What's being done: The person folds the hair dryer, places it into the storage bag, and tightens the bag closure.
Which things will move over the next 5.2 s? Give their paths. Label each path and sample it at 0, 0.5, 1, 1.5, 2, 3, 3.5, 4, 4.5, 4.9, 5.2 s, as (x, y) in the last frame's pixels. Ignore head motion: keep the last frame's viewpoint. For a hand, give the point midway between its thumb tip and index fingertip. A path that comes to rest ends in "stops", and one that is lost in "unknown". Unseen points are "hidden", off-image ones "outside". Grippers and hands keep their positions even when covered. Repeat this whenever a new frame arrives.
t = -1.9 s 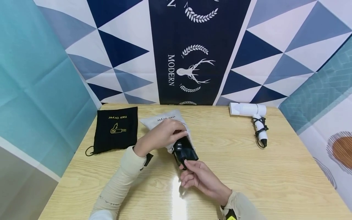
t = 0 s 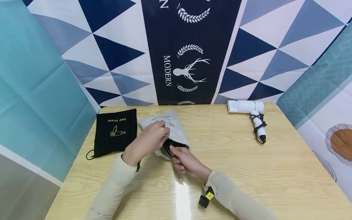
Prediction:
light grey drawstring bag: (166, 130) (171, 130) (172, 130) (171, 132) (173, 134) stops
left hand: (174, 136) (181, 139) (179, 137) (176, 135) (177, 141) (157, 156) (161, 168) (158, 166) (151, 163) (144, 164) (140, 164)
right hand: (178, 151) (180, 145) (175, 144) (183, 149) (196, 152) (199, 153) (203, 159) (205, 160) (216, 156) (221, 152) (222, 149)

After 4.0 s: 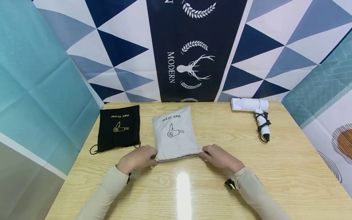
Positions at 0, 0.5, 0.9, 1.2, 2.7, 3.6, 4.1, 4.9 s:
light grey drawstring bag: (176, 134) (177, 133) (176, 132) (176, 131) (178, 129) (178, 129) (179, 128) (181, 125)
left hand: (160, 163) (154, 159) (146, 160) (142, 160) (135, 165) (161, 142) (177, 136) (190, 134)
right hand: (208, 157) (219, 154) (224, 150) (225, 147) (239, 142) (243, 148) (246, 149) (273, 130)

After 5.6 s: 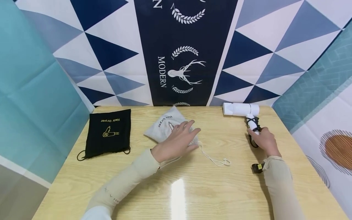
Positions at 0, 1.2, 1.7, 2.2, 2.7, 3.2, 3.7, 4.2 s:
white hair dryer with black cord: (249, 116) (249, 118) (245, 118) (246, 115) (245, 111) (236, 115) (220, 116) (207, 121)
left hand: (205, 138) (240, 111) (235, 111) (234, 111) (236, 106) (232, 113) (216, 111) (203, 115)

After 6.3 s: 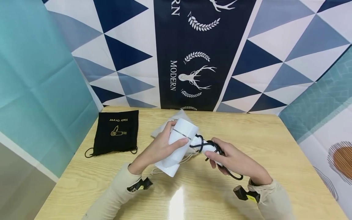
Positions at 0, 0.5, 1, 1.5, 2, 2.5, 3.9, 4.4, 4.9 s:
white hair dryer with black cord: (188, 146) (187, 149) (185, 147) (186, 144) (186, 143) (189, 143) (183, 138) stops
left hand: (190, 131) (192, 134) (191, 132) (191, 130) (191, 129) (191, 127) (181, 122) stops
right hand: (213, 153) (208, 155) (205, 151) (205, 149) (206, 146) (207, 145) (208, 144) (208, 145) (210, 147)

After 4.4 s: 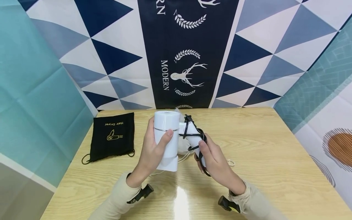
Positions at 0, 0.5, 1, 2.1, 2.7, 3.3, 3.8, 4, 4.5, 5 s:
white hair dryer with black cord: (177, 138) (177, 138) (178, 139) (181, 143) (185, 147) (180, 143) (178, 147) (179, 149) (180, 151) (184, 151)
left hand: (174, 122) (174, 123) (175, 124) (179, 128) (182, 133) (176, 126) (173, 131) (174, 134) (175, 134) (180, 135)
right hand: (203, 142) (204, 145) (205, 145) (206, 143) (208, 144) (200, 144) (199, 169) (200, 170) (200, 180) (204, 181)

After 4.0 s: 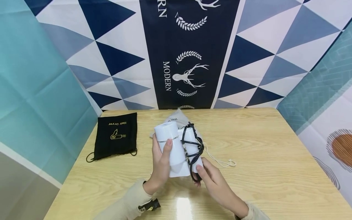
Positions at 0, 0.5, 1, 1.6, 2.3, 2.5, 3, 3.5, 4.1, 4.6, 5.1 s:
white hair dryer with black cord: (180, 149) (181, 150) (184, 151) (190, 151) (188, 149) (185, 147) (182, 144) (177, 141) (174, 142) (170, 144) (163, 149)
black drawstring bag: (116, 136) (116, 136) (116, 136) (116, 136) (116, 136) (116, 136) (119, 136) (126, 135) stops
left hand: (174, 133) (175, 133) (181, 135) (176, 136) (142, 142) (131, 145) (132, 151) (136, 148) (139, 145) (138, 137) (139, 132)
right hand: (200, 169) (200, 179) (204, 180) (214, 174) (216, 166) (213, 161) (210, 155) (205, 150) (202, 148) (199, 149) (191, 152)

